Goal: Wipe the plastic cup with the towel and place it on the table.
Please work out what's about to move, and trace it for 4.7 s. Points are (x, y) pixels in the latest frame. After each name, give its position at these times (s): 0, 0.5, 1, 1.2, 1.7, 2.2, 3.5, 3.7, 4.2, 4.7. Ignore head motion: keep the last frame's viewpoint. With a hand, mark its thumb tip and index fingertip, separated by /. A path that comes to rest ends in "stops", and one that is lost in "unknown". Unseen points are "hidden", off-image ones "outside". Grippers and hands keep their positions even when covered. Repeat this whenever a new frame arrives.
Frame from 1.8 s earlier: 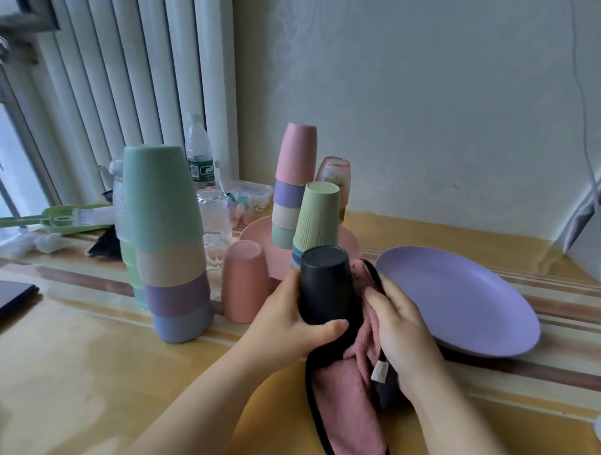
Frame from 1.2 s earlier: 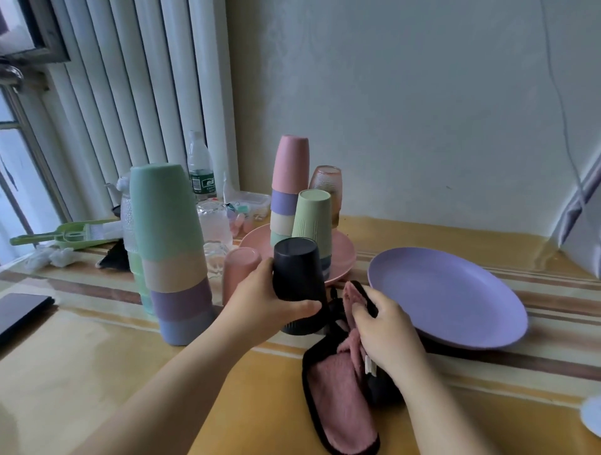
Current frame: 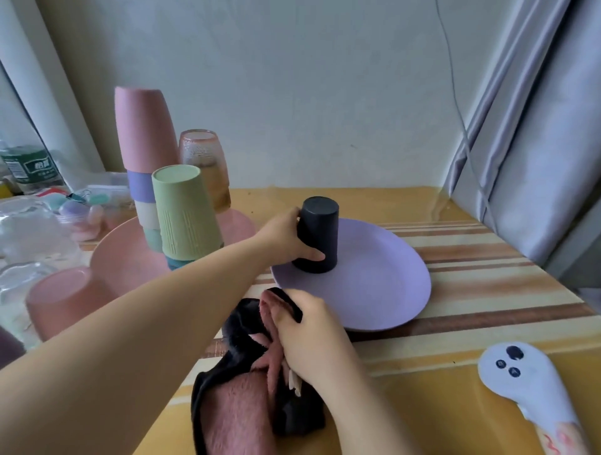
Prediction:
light green ribbed cup: (186, 213) (186, 213) (189, 210) (187, 211) (190, 209) (186, 206) (176, 165) (178, 131) (202, 274) (223, 292)
pink and black towel: (252, 380) (256, 399) (254, 398) (255, 395) (255, 397) (254, 396) (253, 396) (254, 394) (209, 423) (211, 428)
left hand: (323, 257)/(307, 220) (219, 229)/(177, 205) (220, 249)/(170, 233) (217, 246)/(165, 236) (222, 246)/(168, 225) (212, 226)/(163, 226) (210, 202)/(159, 182) (213, 176)/(156, 142) (219, 325)/(211, 278) (228, 338)/(244, 301)
right hand: (274, 289)/(267, 299) (270, 296)/(263, 291) (271, 302)/(261, 289) (270, 302)/(266, 281) (268, 302)/(263, 282) (267, 302)/(260, 284) (266, 301)/(262, 281) (265, 302)/(263, 280) (214, 297)/(214, 243) (234, 280)/(215, 241)

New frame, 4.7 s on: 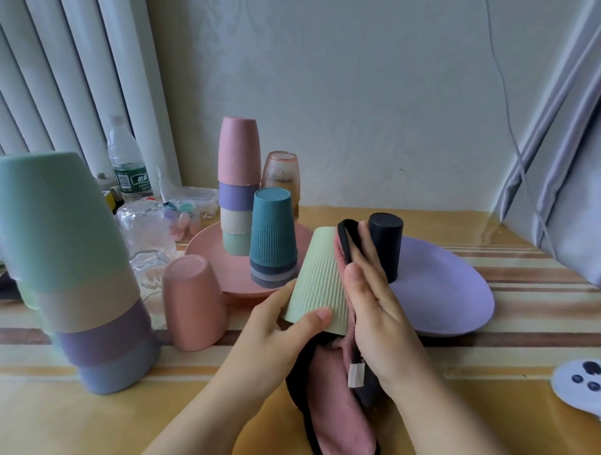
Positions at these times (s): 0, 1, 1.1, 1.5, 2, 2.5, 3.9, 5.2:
light green ribbed cup: (318, 281) (273, 257) (273, 257) (311, 291) (287, 271) (280, 259) (298, 270) (304, 280)
pink and black towel: (336, 375) (300, 368) (297, 372) (328, 374) (311, 377) (300, 381) stops
left hand: (329, 317)/(336, 289) (297, 272)/(279, 262) (296, 276)/(285, 266) (319, 311)/(324, 292) (275, 290)/(278, 271) (300, 284)/(283, 263) (314, 298)/(298, 268) (322, 317)/(304, 289)
right hand: (346, 263)/(339, 229) (290, 297)/(296, 243) (288, 299)/(296, 242) (347, 266)/(340, 229) (325, 279)/(312, 259) (298, 297)/(307, 244) (320, 287)/(326, 242) (332, 280)/(344, 236)

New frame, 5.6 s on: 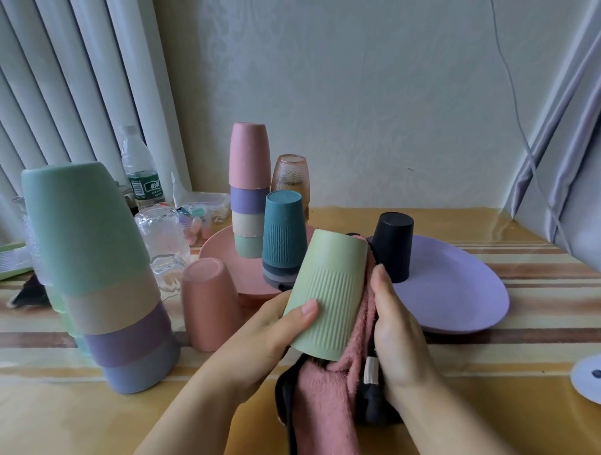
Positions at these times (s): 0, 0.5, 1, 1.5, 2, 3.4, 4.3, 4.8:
light green ribbed cup: (328, 293) (318, 270) (332, 306) (320, 325) (320, 283) (401, 238) (395, 239) (395, 239)
pink and black towel: (336, 381) (325, 373) (345, 389) (345, 393) (342, 388) (352, 371) (346, 379) (345, 379)
left hand: (319, 313)/(342, 306) (298, 271)/(300, 269) (328, 322)/(341, 308) (314, 315)/(335, 320) (328, 308)/(312, 280) (407, 255)/(380, 237) (308, 258)/(269, 239) (303, 248)/(262, 241)
right hand: (368, 270)/(329, 259) (352, 276)/(343, 248) (379, 266)/(349, 247) (362, 270)/(347, 265) (349, 277)/(332, 272) (376, 292)/(353, 272) (370, 293)/(355, 275) (370, 292)/(355, 274)

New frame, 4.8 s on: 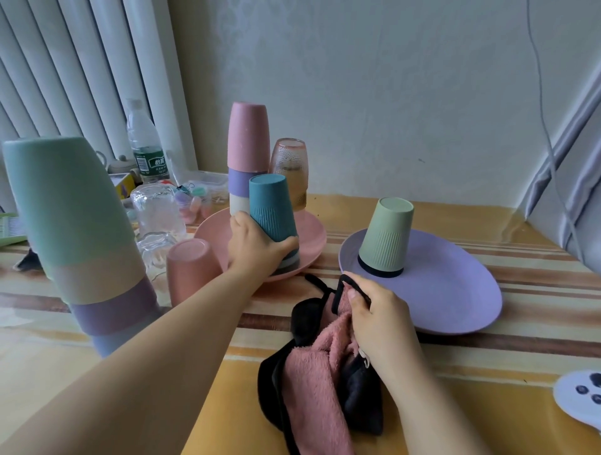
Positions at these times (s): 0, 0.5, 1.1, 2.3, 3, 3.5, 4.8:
teal ribbed cup: (272, 208) (277, 209) (274, 212) (269, 150) (278, 263) (270, 258) (300, 268)
pink and black towel: (321, 368) (321, 367) (319, 368) (321, 368) (326, 358) (282, 383) (303, 366)
left hand: (295, 236)/(254, 225) (297, 232)/(257, 228) (299, 246)/(262, 222) (303, 187)/(250, 151) (304, 304)/(270, 274) (292, 300)/(290, 279) (277, 303)/(296, 276)
right hand: (355, 286)/(343, 266) (352, 285)/(339, 267) (349, 286)/(336, 268) (345, 288)/(335, 270) (361, 264)/(366, 252) (272, 294)/(269, 248) (325, 259)/(328, 231)

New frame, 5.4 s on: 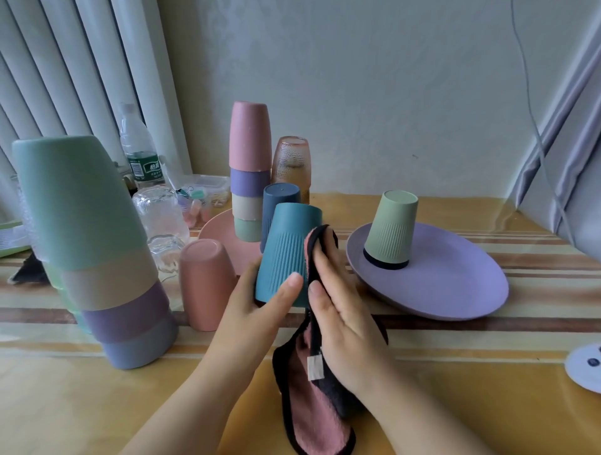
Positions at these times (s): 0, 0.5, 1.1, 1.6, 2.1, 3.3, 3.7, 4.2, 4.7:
teal ribbed cup: (287, 251) (316, 269) (293, 242) (306, 270) (298, 259) (305, 262) (300, 251) (322, 281) (326, 261)
pink and black towel: (310, 364) (327, 361) (312, 359) (317, 369) (316, 362) (317, 364) (315, 366) (339, 362) (331, 361)
left hand: (304, 272)/(295, 257) (325, 299)/(325, 269) (282, 255)/(279, 244) (328, 298)/(321, 272) (303, 287)/(315, 261) (309, 300)/(318, 269) (270, 258)/(285, 253) (328, 310)/(329, 278) (304, 281)/(302, 262)
right hand: (308, 279)/(309, 235) (348, 252)/(350, 212) (325, 263)/(326, 237) (329, 264)/(332, 221) (335, 263)/(321, 232) (343, 266)/(324, 235) (330, 264)/(331, 237) (360, 248)/(356, 220) (362, 256)/(343, 228)

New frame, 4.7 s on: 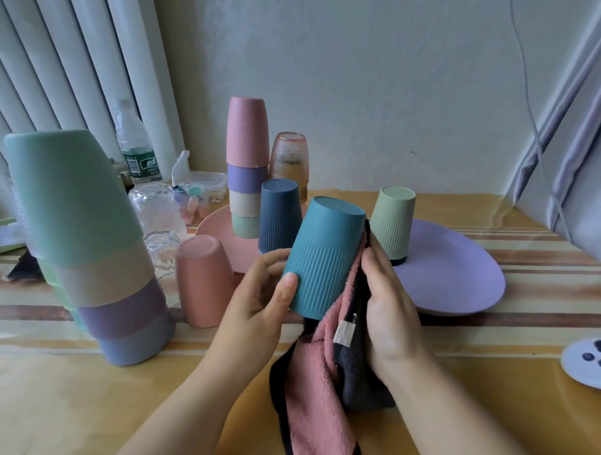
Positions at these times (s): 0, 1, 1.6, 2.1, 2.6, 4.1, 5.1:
teal ribbed cup: (323, 257) (290, 253) (308, 288) (312, 279) (288, 240) (409, 161) (406, 214)
pink and black towel: (329, 356) (320, 370) (334, 367) (337, 358) (322, 369) (361, 335) (362, 347)
left hand: (302, 276)/(299, 258) (318, 300)/(298, 262) (312, 330)/(301, 268) (330, 325)/(307, 275) (289, 269)/(295, 252) (408, 196)/(388, 174) (302, 236)/(263, 219)
right hand: (359, 251)/(341, 223) (329, 263)/(313, 248) (337, 259)/(317, 237) (354, 248)/(336, 233) (325, 265)/(310, 248) (400, 267)/(382, 245) (390, 266)/(373, 243)

